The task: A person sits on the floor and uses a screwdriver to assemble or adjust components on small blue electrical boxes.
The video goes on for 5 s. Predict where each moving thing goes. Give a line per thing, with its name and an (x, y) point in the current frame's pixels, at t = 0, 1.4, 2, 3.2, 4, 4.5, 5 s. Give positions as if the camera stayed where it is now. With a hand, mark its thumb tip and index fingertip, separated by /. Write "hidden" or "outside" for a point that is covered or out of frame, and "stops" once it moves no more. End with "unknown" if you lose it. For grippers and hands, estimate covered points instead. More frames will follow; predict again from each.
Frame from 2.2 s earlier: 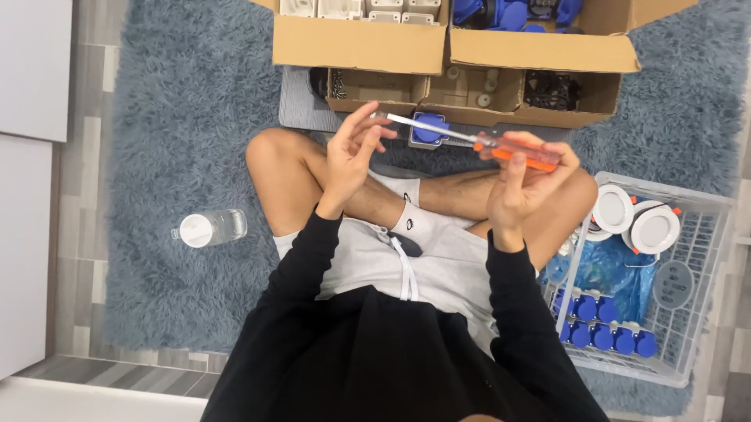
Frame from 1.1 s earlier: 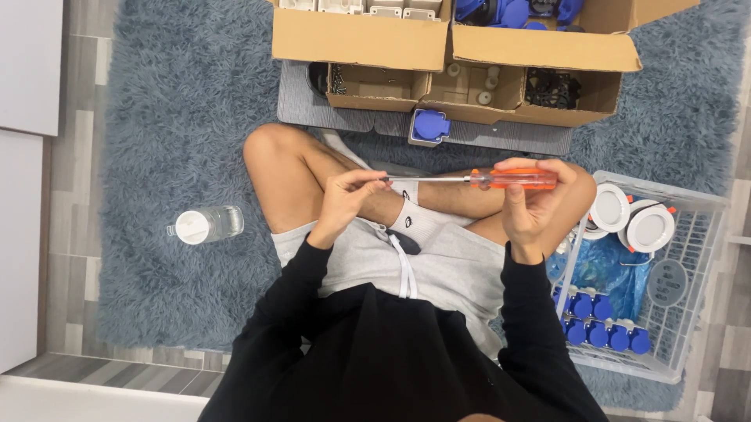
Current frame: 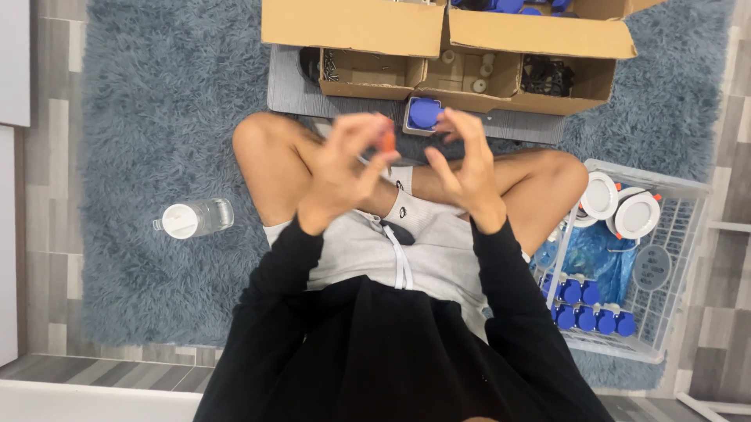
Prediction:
orange-handled screwdriver: (386, 141) (427, 72) (433, 75) (425, 70) (427, 79) (431, 84) (425, 78)
left hand: (397, 150)/(387, 118) (434, 73)/(446, 39) (439, 81)/(457, 45) (441, 85)/(445, 42) (428, 81)/(445, 44) (431, 90)/(451, 55) (428, 88)/(446, 51)
right hand: (429, 148)/(447, 107) (415, 125)/(430, 104) stops

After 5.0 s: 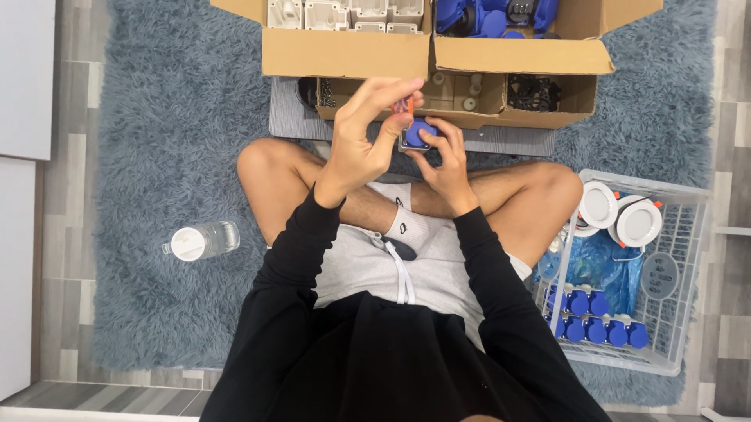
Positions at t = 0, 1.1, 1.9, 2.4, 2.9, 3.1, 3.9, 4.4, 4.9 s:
left hand: (410, 116)/(421, 84) (423, 124)/(431, 97) (427, 129)/(429, 95) (422, 124)/(426, 91) (416, 120)/(428, 92) (428, 126)/(428, 92) (409, 121)/(421, 84) (406, 117)/(422, 88) (404, 115)/(417, 82)

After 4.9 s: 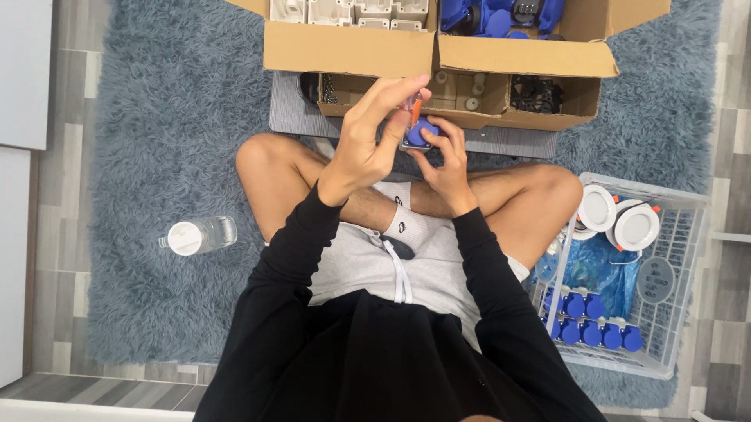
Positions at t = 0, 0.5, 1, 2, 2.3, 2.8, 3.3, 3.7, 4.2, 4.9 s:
orange-handled screwdriver: (413, 109) (418, 114) (417, 114) (418, 115) (419, 122) (413, 115) (353, 86) (358, 90) (327, 106) (355, 177)
small metal screw: hidden hidden hidden hidden hidden hidden hidden hidden (411, 94) (434, 176)
left hand: (411, 112)/(426, 79) (416, 117)/(430, 89) (415, 118)/(429, 87) (419, 123)/(433, 87) (432, 131)/(437, 96) (416, 131)/(428, 83) (356, 95)/(322, 71) (363, 96)/(342, 78) (321, 107)/(266, 98) (350, 185)/(274, 161)
right hand: (409, 151)/(422, 132) (409, 151)/(423, 133) (410, 151)/(424, 133) (411, 151)/(424, 134) (416, 152)/(426, 139) (411, 156)/(423, 138) (411, 158)/(422, 141) (410, 159)/(421, 143) (413, 157)/(425, 136) (434, 184)/(432, 171)

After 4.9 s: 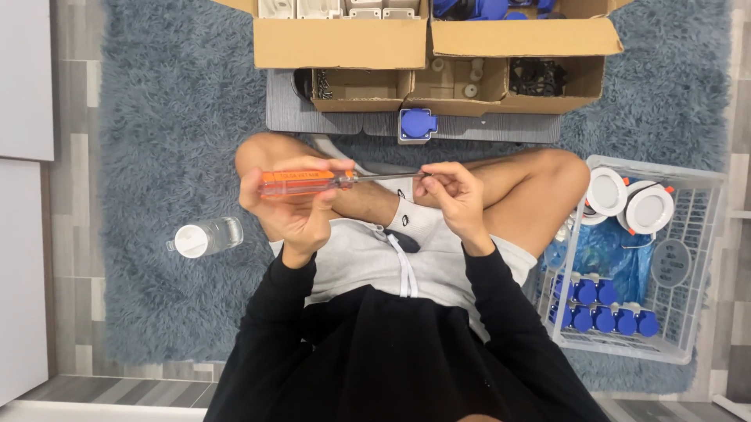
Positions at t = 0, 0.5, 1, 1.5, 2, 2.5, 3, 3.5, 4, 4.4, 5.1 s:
orange-handled screwdriver: (337, 179) (332, 184) (324, 172) (312, 163) (290, 133) (317, 116) (360, 99) (394, 72) stops
small metal screw: (422, 173) (426, 180) (429, 177) (417, 170) (371, 129) (381, 129) (392, 121) hidden hidden hidden hidden
left hand: (333, 187)/(251, 168) (322, 189)/(243, 169) (313, 173)/(236, 157) (302, 163)/(228, 152) (294, 131)/(207, 117) (332, 120)/(271, 88) (373, 104)/(335, 72) (419, 78)/(405, 35) (418, 79)/(403, 30) (400, 72)/(406, 28) (419, 85)/(403, 30)
right hand: (427, 180)/(425, 167) (434, 181)/(442, 179) (438, 179)/(447, 178) (418, 181)/(431, 171) (388, 143)/(398, 139) (398, 149)/(404, 156) (399, 150)/(411, 161) (400, 144)/(413, 155) stops

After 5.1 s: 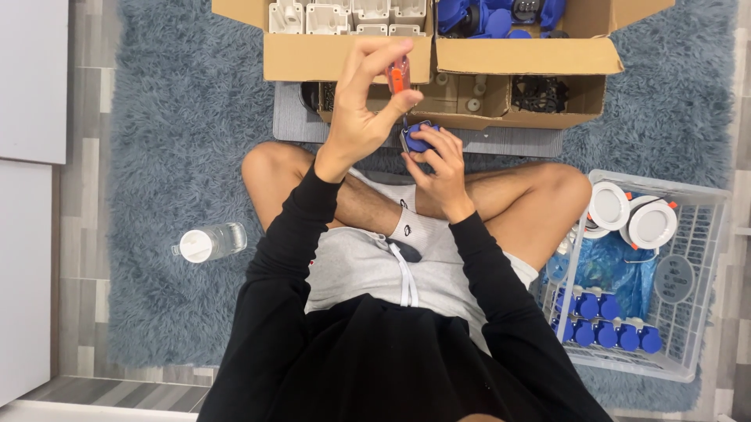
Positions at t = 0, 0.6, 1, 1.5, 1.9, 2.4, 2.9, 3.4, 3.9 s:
left hand: (424, 97)/(409, 46) (415, 95)/(409, 49) (410, 85)/(411, 45) (417, 88)/(420, 48) (428, 91)/(421, 47) (436, 98)/(424, 45) (419, 89)/(422, 41) (412, 83)/(420, 43) (409, 79)/(421, 43)

